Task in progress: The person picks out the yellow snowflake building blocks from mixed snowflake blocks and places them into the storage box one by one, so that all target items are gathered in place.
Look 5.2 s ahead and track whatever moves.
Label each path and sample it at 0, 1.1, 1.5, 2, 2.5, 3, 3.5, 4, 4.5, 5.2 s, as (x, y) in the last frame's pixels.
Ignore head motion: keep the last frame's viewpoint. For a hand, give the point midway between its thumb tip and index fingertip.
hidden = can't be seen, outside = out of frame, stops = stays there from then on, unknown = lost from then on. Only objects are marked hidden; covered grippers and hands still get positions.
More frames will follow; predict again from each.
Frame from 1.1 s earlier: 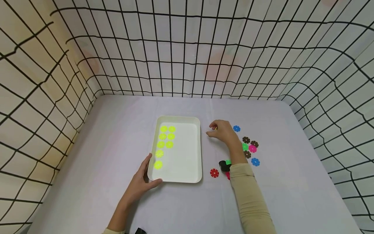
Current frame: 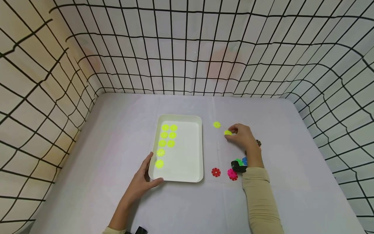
yellow snowflake block: (228, 133) (228, 133) (227, 133) (224, 133) (215, 132) (196, 130) (178, 131) (168, 139) (169, 147) (169, 150)
right hand: (230, 133) (230, 134) (229, 135) (226, 135) (217, 133) (198, 131) (180, 132) (170, 142) (171, 148) (173, 151)

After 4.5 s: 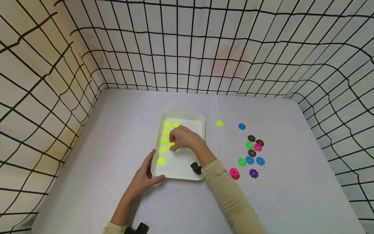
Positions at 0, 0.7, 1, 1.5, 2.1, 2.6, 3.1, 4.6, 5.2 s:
right hand: (174, 146) (176, 149) (176, 148) (177, 144) (201, 123) (218, 120) (221, 124) (223, 126) (221, 127)

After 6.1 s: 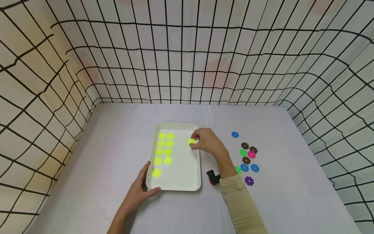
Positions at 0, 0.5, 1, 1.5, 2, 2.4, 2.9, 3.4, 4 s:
yellow snowflake block: (192, 142) (179, 150) (167, 155) (166, 161) (167, 168) (164, 171) (167, 171) stops
right hand: (194, 143) (181, 151) (166, 155) (168, 162) (170, 168) (169, 169) (172, 169) (172, 167) (175, 154)

